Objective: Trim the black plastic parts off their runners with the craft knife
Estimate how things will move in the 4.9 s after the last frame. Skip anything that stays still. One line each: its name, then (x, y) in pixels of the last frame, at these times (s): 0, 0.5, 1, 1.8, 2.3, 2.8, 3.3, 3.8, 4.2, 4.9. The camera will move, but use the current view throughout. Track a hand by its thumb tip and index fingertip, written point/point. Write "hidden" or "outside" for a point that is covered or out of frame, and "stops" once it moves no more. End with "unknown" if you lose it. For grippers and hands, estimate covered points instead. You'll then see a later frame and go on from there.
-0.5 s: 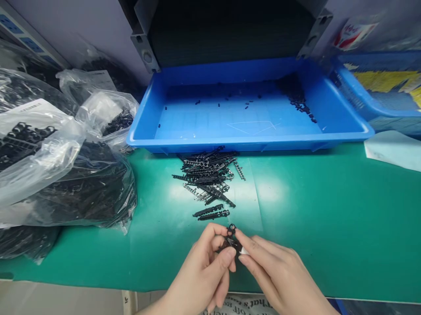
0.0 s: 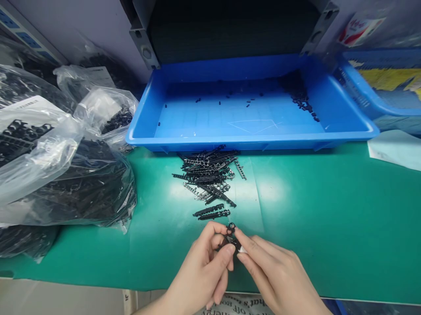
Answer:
white and black craft knife: (241, 249) (239, 248) (237, 247) (241, 200) (261, 248) (243, 247) (239, 246) (234, 235) (238, 214) (232, 241)
bunch of black plastic strips: (229, 238) (227, 238) (225, 238) (198, 238) (218, 241) (214, 240) (214, 238) (205, 235) (177, 242) (197, 240)
black plastic strip with rings: hidden hidden hidden (223, 194) (229, 265) (229, 240) (228, 237) (211, 232) hidden hidden
black plastic strip with rings: (214, 215) (214, 215) (214, 215) (214, 215) (214, 215) (214, 215) (214, 215) (214, 215) (214, 215) (218, 231)
left hand: (232, 240)/(230, 242) (229, 239)/(228, 241) (232, 238)/(230, 241) (201, 232)/(200, 236) (232, 247)/(234, 255) (232, 245)/(230, 242) (233, 241)/(229, 242) (213, 231)/(210, 240) (194, 231)/(190, 240) (219, 238)/(218, 230)
right hand: (245, 253)/(230, 228) (243, 253)/(229, 230) (241, 253)/(227, 228) (240, 202)/(239, 204) (247, 252)/(240, 259) (245, 254)/(228, 230) (242, 250)/(225, 227) (234, 237)/(225, 218) (231, 215)/(232, 219) (237, 245)/(219, 225)

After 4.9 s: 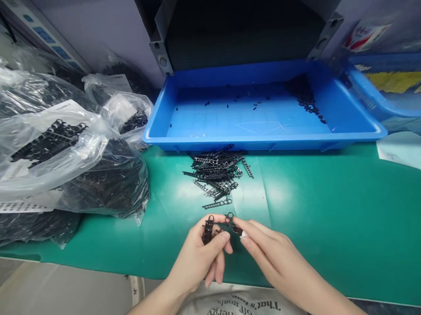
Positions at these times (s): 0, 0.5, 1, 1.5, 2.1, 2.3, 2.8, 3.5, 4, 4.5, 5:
white and black craft knife: (241, 233) (240, 234) (237, 234) (240, 219) (248, 221) (256, 222) (240, 233) (239, 233) (237, 195) (269, 225) (245, 230)
bunch of black plastic strips: (208, 231) (212, 232) (210, 231) (209, 232) (201, 224) (212, 227) (213, 230) (215, 229) (199, 223) (215, 223) (216, 226)
black plastic strip with rings: (228, 224) (229, 225) (227, 224) (219, 224) hidden hidden hidden hidden hidden hidden hidden
black plastic strip with rings: (218, 204) (218, 204) (218, 204) (218, 204) (228, 226) (229, 225) (229, 224) (230, 223) hidden hidden hidden
left hand: (229, 229)/(227, 223) (232, 227)/(229, 224) (231, 224)/(229, 227) (223, 225)/(220, 232) (218, 221)/(209, 231) (235, 227)/(225, 227) (232, 226)/(228, 224) (233, 224)/(228, 227) (212, 214)/(211, 226) (230, 226)/(226, 227) (237, 226)/(234, 223)
right hand: (246, 236)/(229, 219) (242, 238)/(228, 218) (241, 238)/(227, 219) (240, 221)/(232, 205) (238, 222)/(232, 219) (244, 224)/(236, 214) (243, 236)/(228, 219) (243, 237)/(228, 218) (226, 201)/(228, 192) (252, 221)/(242, 222) (249, 236)/(234, 217)

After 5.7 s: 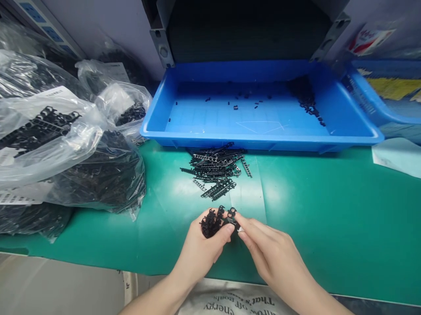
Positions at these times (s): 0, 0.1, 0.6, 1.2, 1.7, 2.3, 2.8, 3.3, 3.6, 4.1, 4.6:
white and black craft knife: (239, 228) (238, 227) (242, 185) (259, 229) (242, 226) (238, 224) (238, 183) (259, 214) (241, 223) (237, 225) (235, 220)
bunch of black plastic strips: (211, 223) (210, 222) (196, 224) (215, 222) (213, 222) (212, 221) (199, 220) (217, 221) (212, 217) (214, 221) (208, 219)
black plastic strip with rings: hidden hidden (224, 189) (237, 226) (231, 217) (229, 215) hidden hidden hidden hidden hidden
black plastic strip with rings: hidden hidden hidden (218, 190) (218, 190) (218, 190) (218, 190) (233, 227) (230, 214) (228, 216) hidden
left hand: (231, 221)/(227, 222) (230, 218)/(225, 222) (212, 218)/(205, 231) (236, 229)/(231, 230) (233, 221)/(227, 213) (231, 216)/(225, 217) (214, 215)/(214, 220) (239, 227)/(227, 223) (232, 218)/(228, 215) (232, 220)/(229, 218) (223, 215)/(221, 220)
right hand: (244, 232)/(229, 215) (242, 230)/(229, 213) (235, 192)/(234, 183) (252, 220)/(244, 226) (244, 232)/(230, 214) (243, 228)/(230, 211) (232, 189)/(230, 181) (243, 217)/(240, 215) (244, 225)/(229, 210) (240, 228)/(227, 212) (237, 222)/(228, 205)

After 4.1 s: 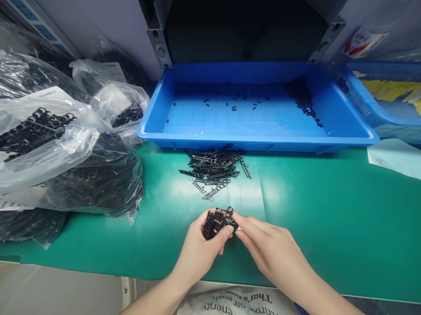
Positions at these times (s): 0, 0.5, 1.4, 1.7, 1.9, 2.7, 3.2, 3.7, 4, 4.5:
white and black craft knife: (237, 227) (236, 222) (241, 216) (238, 220) (236, 225) (233, 226) (234, 197) (253, 208) (260, 227) (239, 228)
bunch of black plastic strips: (214, 223) (208, 222) (206, 216) (206, 216) (208, 218) (207, 219) outside hidden hidden hidden
bunch of black plastic strips: hidden hidden hidden hidden hidden hidden (215, 204) (224, 222) (239, 228) (224, 222)
left hand: (232, 222)/(229, 221) (223, 218)/(221, 223) (228, 218)/(223, 222) (225, 218)/(221, 226) (227, 219)/(224, 228) (225, 218)/(218, 237) (46, 181)/outside (18, 137)/(36, 120) (244, 236)/(241, 226) (229, 227)/(224, 223)
right hand: (240, 230)/(227, 214) (238, 225)/(228, 207) (237, 214)/(224, 208) (240, 223)/(226, 207) (238, 229)/(224, 212) (236, 229)/(226, 213) (230, 196)/(228, 194) (241, 211)/(237, 211) (242, 228)/(236, 230) (242, 236)/(226, 213)

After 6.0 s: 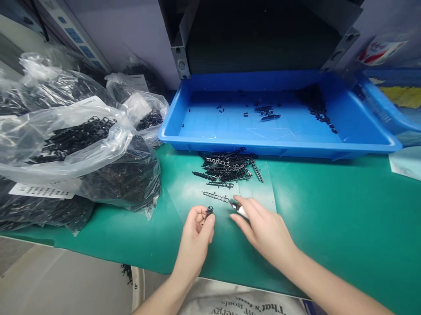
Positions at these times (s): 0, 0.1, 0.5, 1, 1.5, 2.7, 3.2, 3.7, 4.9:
white and black craft knife: (240, 210) (235, 203) (241, 216) (236, 224) (233, 226) (246, 206) (238, 220) (236, 222) hidden
bunch of black plastic strips: (209, 214) (201, 213) (208, 222) (209, 221) (204, 224) (212, 223) (207, 218) (209, 219) hidden
black plastic strip with rings: (216, 197) (216, 197) (227, 220) (225, 216) (223, 217) hidden hidden hidden hidden
left hand: (212, 213)/(209, 217) (207, 211)/(204, 215) (224, 220)/(228, 220) (228, 220)/(227, 225) (226, 218)/(223, 221) (234, 225)/(236, 220) (223, 213)/(226, 216) (225, 214)/(227, 222) unknown
right hand: (232, 213)/(232, 199) (229, 209)/(229, 198) (241, 215)/(228, 217) (239, 230)/(225, 212) (237, 230)/(222, 212) (232, 207)/(237, 216) (241, 225)/(228, 210) (240, 224)/(228, 210) unknown

